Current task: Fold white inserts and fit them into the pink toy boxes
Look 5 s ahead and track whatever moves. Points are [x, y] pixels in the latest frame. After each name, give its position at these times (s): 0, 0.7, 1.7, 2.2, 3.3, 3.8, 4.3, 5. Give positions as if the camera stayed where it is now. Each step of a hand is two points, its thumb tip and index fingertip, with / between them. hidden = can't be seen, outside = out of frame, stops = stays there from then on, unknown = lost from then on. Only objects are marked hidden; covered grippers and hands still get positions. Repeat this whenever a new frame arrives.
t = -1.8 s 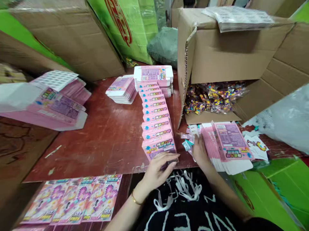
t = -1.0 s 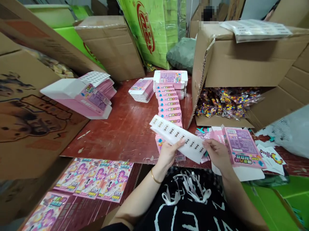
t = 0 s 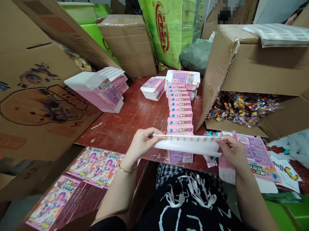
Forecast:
white sticker label strip: [186, 143] [186, 140] [162, 146] [152, 132] [153, 137] [157, 139] [156, 138] [153, 137]
left hand: [165, 137]/[163, 138] [165, 135]/[164, 136] [172, 150]/[171, 135] [172, 136]/[170, 133] [170, 145]/[169, 140] [171, 146]/[171, 140] [171, 143]/[170, 140] [165, 137]/[164, 138]

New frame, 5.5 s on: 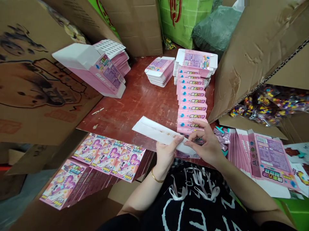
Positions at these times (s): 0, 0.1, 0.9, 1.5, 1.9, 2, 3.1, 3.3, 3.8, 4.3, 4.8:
white sticker label strip: [165, 136] [164, 136] [163, 134] [164, 133] [164, 131] [170, 134] [166, 139] [164, 136] [169, 137] [170, 142] [171, 141]
left hand: [182, 136]/[178, 138] [182, 136]/[178, 138] [169, 130]/[168, 130] [171, 129]/[169, 129] [176, 131]/[175, 129] [176, 129]/[174, 129] [162, 128]/[160, 127] [160, 127]/[158, 126] [165, 127]/[164, 127] [163, 130]/[164, 130] [164, 130]/[165, 129]
right hand: [185, 140]/[192, 123] [186, 139]/[191, 122] [193, 113]/[190, 100] [195, 104]/[195, 101] [180, 132]/[184, 136] [184, 132]/[186, 138] [199, 95]/[195, 86] [196, 97]/[191, 89] [195, 94]/[194, 85] [194, 91]/[193, 93] [191, 94]/[192, 86]

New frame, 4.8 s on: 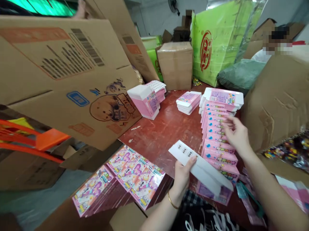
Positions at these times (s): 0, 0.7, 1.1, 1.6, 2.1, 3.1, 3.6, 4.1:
white sticker label strip: [200, 169] [198, 155] [198, 155] [196, 154] [193, 168] [183, 160] [180, 155] hidden
left hand: [195, 156]/[194, 154] [197, 147]/[194, 146] [196, 145]/[192, 143] [193, 143]/[191, 143] [182, 145]/[180, 144] [174, 141]/[172, 140] [172, 140]/[172, 137] unknown
right hand: [220, 125]/[221, 118] [206, 153]/[206, 160] [208, 152]/[203, 152] [205, 151]/[203, 141] [223, 113]/[222, 105] [220, 109]/[218, 108] [217, 110]/[216, 110] [220, 108]/[220, 97]

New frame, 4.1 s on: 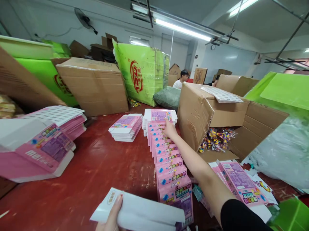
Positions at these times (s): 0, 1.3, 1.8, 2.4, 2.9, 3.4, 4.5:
white sticker label strip: hidden [158, 196] [158, 195] [165, 193] [165, 196] [166, 202] [162, 209]
right hand: [164, 131]/[161, 121] [160, 179]/[153, 178] [162, 178]/[155, 180] [170, 178]/[164, 176] [168, 178]/[165, 178] [168, 181]/[164, 185] [157, 149]/[156, 153]

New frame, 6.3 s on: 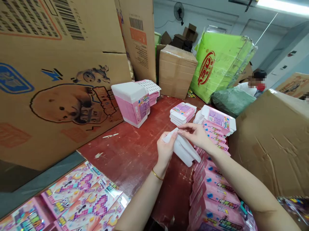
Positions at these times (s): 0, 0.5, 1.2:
white sticker label strip: [182, 147] [181, 141] [173, 148]
left hand: [177, 132]/[175, 136] [167, 132]/[171, 134] [161, 139]/[163, 140]
right hand: [178, 132]/[177, 129] [186, 121]/[185, 123] [215, 125]/[217, 123]

